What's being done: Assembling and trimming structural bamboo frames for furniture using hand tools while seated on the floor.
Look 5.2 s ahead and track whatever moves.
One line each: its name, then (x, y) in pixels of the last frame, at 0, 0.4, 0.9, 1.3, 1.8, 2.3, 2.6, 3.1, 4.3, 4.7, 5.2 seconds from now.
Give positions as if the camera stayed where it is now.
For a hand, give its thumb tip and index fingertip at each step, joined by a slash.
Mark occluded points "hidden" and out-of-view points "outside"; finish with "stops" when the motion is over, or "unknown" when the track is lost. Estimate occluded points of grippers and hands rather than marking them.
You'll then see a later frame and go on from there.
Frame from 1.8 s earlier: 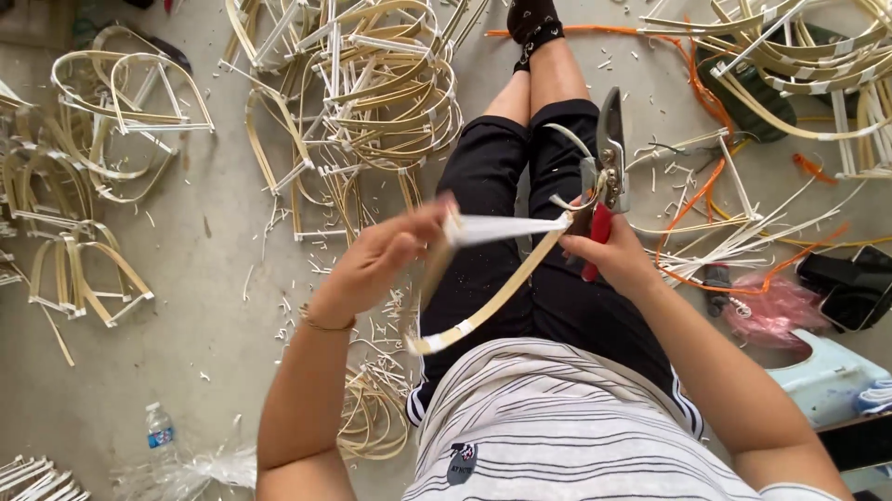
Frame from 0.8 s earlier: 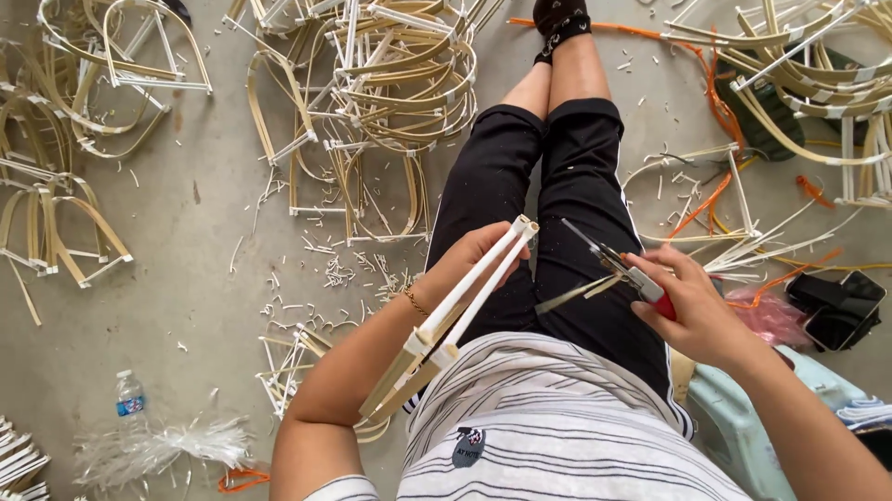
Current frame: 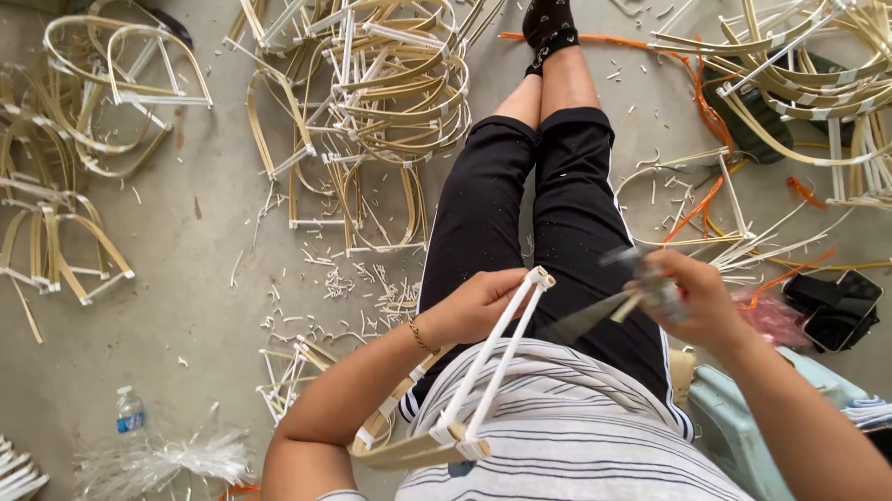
red-handled pruning shears: (652, 285) (676, 191) (628, 265) hidden hidden hidden hidden hidden (597, 291) (609, 280) (577, 266)
U-shaped bamboo frame with white crossbars: (453, 383) (449, 303) hidden hidden hidden hidden hidden hidden hidden hidden hidden
U-shaped bamboo frame with white crossbars: (676, 202) (676, 202) (676, 202) (686, 178) (626, 186) (553, 268) (550, 275) (593, 260) (461, 222) (469, 244) (478, 316)
left hand: (535, 290)/(545, 295) (474, 210)/(498, 211) (467, 184)/(436, 146) (496, 193)/(473, 155) (527, 176)/(526, 155) (488, 200)/(484, 182) (480, 197)/(488, 192) (525, 240)/(516, 223) (481, 197)/(490, 207) (496, 212)/(508, 224) (511, 239)/(527, 249)
right hand: (630, 298)/(634, 270) (641, 244)/(655, 225) (619, 281)/(643, 261) (621, 239)/(629, 230) (609, 304)/(635, 292) (614, 311)/(600, 287) (614, 324)/(607, 302) (661, 251)/(634, 230) (606, 310)/(613, 308) (624, 294)/(629, 287) (589, 306)/(598, 242)

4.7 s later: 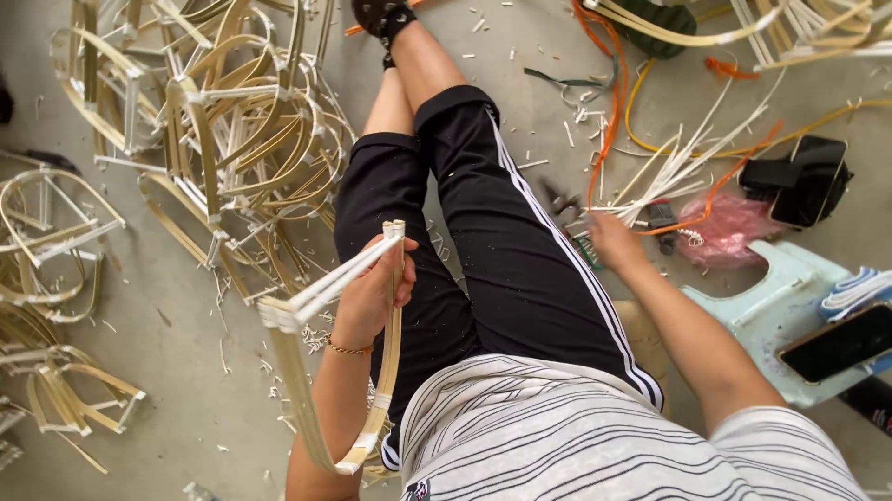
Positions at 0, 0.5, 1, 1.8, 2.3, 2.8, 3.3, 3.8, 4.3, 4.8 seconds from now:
red-handled pruning shears: (571, 216) (511, 248) (530, 265) (511, 291) (508, 307) (511, 250) (587, 192) stops
U-shaped bamboo frame with white crossbars: (341, 341) (417, 375) (420, 423) (413, 421) (434, 410) (402, 379) (234, 152) hidden hidden hidden
tangled bunch of bamboo frames: (774, 21) (774, 21) (774, 21) (774, 21) (774, 21) (774, 21) (774, 21) (774, 21) outside outside
left hand: (391, 245)/(412, 249) (414, 275)/(438, 275) (414, 316)/(437, 302) (416, 318)/(436, 295) (432, 302)/(451, 286) (429, 284)/(442, 267) (272, 233)/(251, 223) (413, 203)/(384, 175) (411, 191)/(392, 168) (416, 191)/(394, 169)
right hand: (590, 227)/(594, 216) (536, 290)/(522, 217) (561, 331)/(540, 301) (535, 359)/(505, 302) (532, 364)/(497, 290) (530, 305)/(520, 274) (589, 226)/(611, 179) (575, 58)/(581, 17) outside (594, 146)/(599, 126)

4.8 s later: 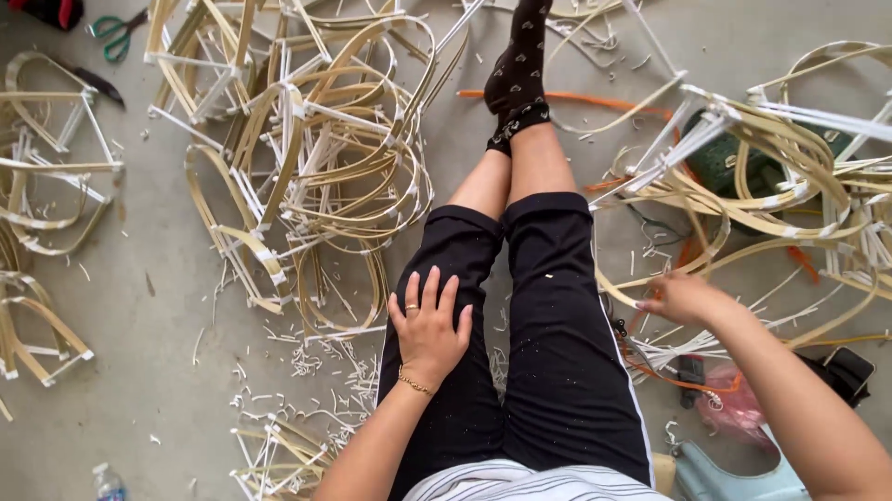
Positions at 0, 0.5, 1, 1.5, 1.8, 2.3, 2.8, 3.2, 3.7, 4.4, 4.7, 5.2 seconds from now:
U-shaped bamboo frame with white crossbars: (613, 70) (613, 70) (612, 69) (569, 82) (571, 81) (490, 285) (516, 410) outside (525, 496) (500, 482) outside outside
left hand: (466, 304)/(452, 274) (462, 296)/(448, 265) (462, 293)/(449, 263) (462, 302)/(450, 274) (461, 304)/(448, 277) (449, 295)/(451, 280) (446, 348)/(441, 325) (415, 361)/(407, 331) (441, 431)/(429, 380) (568, 387)/(592, 347) (510, 429)/(519, 407) outside
right hand: (639, 301)/(647, 280) (590, 137)/(595, 117) (589, 133)/(594, 132) (571, 163)/(565, 152) (574, 160)/(575, 151) (560, 351)/(551, 334) (611, 417)/(597, 359) (571, 484)/(570, 424) (621, 415)/(609, 368) (543, 378)/(528, 349) (597, 385)/(573, 399) (578, 485)/outside

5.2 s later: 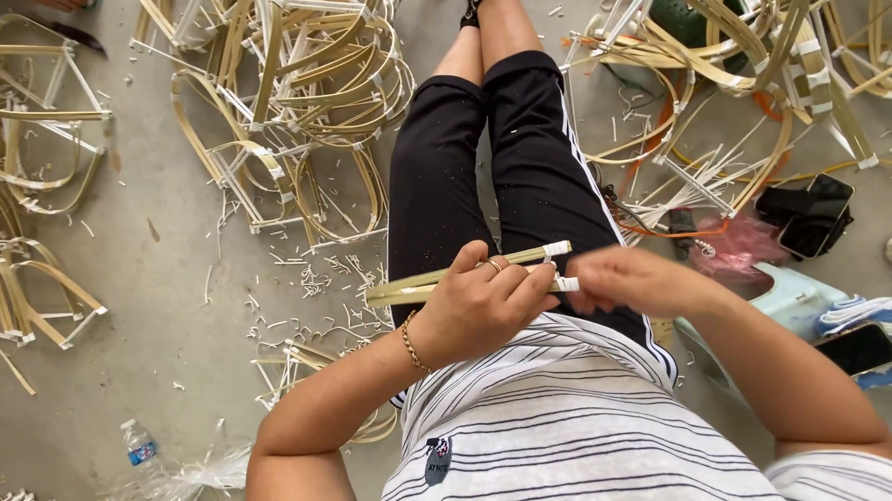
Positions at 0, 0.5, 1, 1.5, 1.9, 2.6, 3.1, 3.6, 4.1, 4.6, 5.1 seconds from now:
red-handled pruning shears: (616, 209) (616, 209) (616, 209) (607, 237) (647, 239) (623, 217) (545, 279) (542, 273) (628, 219) (642, 250) hidden
U-shaped bamboo frame with white crossbars: (471, 276) (472, 290) (471, 271) (429, 248) (322, 303) (430, 340) (476, 378) (475, 361) (441, 261) (436, 159) (302, 113)
left hand: (548, 296)/(547, 269) (554, 316)/(550, 295) (531, 252)/(545, 220) (384, 171)/(382, 139) (382, 200)/(399, 182) (452, 238)/(470, 219) (487, 264)/(503, 250) (494, 258)/(507, 249) (376, 163)/(381, 136) (272, 112)/(276, 105) (451, 208)/(420, 171)
right hand: (580, 268)/(585, 294) (567, 302)/(593, 331) (627, 190)/(625, 183) (627, 257)/(631, 249) (689, 238)/(685, 220) (617, 273)/(617, 252) (567, 329)/(548, 258) (550, 312)/(539, 262) (605, 243)/(604, 206) (623, 258)/(644, 229) (614, 198)/(613, 169)

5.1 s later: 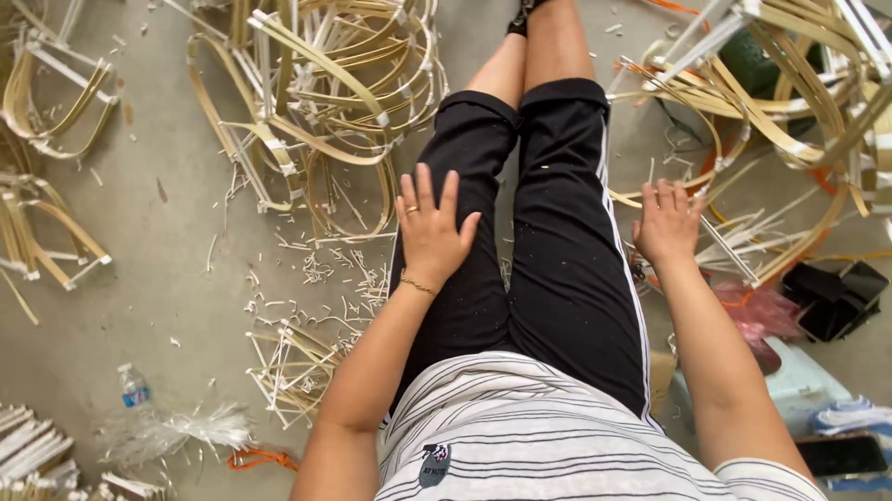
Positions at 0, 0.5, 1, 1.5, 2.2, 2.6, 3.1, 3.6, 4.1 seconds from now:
U-shaped bamboo frame with white crossbars: (683, 132) (714, 168) (548, 232) (639, 227) (636, 223) (555, 194) (545, 185) (531, 189) (526, 228)
green-handled scissors: (672, 309) (672, 309) (672, 309) (672, 309) (672, 309) (672, 309) (661, 291) (699, 302) (668, 448)
left hand: (471, 210)/(443, 166) (468, 209)/(446, 171) (511, 227)/(512, 189) (500, 260)/(493, 232) (565, 282)/(563, 275) (500, 227)/(501, 246) (469, 204)/(481, 224) (465, 208)/(481, 193) (517, 245)/(556, 227)
right hand: (645, 217)/(649, 186) (758, 232)/(775, 229) (720, 334)/(671, 336) (663, 275)/(661, 249) (716, 243)/(689, 222) (625, 313)/(631, 307) (614, 290)/(624, 290) (644, 310)/(649, 294) (591, 360)/(564, 356)

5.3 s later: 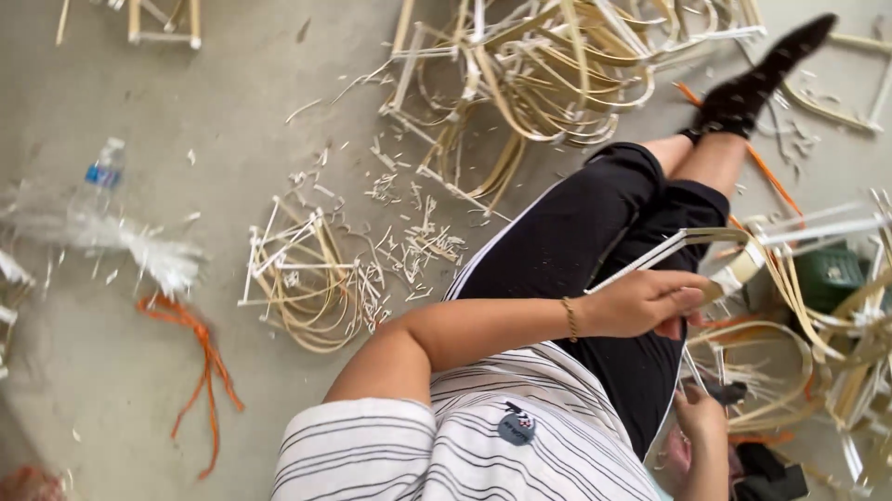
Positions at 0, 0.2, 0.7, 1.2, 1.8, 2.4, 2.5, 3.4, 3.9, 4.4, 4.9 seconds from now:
U-shaped bamboo frame with white crossbars: (683, 264) (681, 275) (685, 293) (768, 293) (698, 330) (691, 321) (698, 312) (669, 332) (604, 309) (620, 300) (783, 294)
thin white binding strip: hidden hidden hidden hidden hidden hidden hidden hidden (716, 388) (809, 390) (808, 359)
left hand: (695, 297)/(713, 287) (719, 317)/(738, 304) (677, 329)/(703, 322) (393, 190)/(390, 173) (666, 329)/(685, 307) (680, 321)/(660, 318) (681, 308)/(663, 308) (629, 306)/(608, 311) (571, 251)/(554, 264) (578, 250)/(566, 265) (733, 354)/(726, 351)
right hand: (677, 385)/(691, 380) (808, 335)/(741, 306) unknown

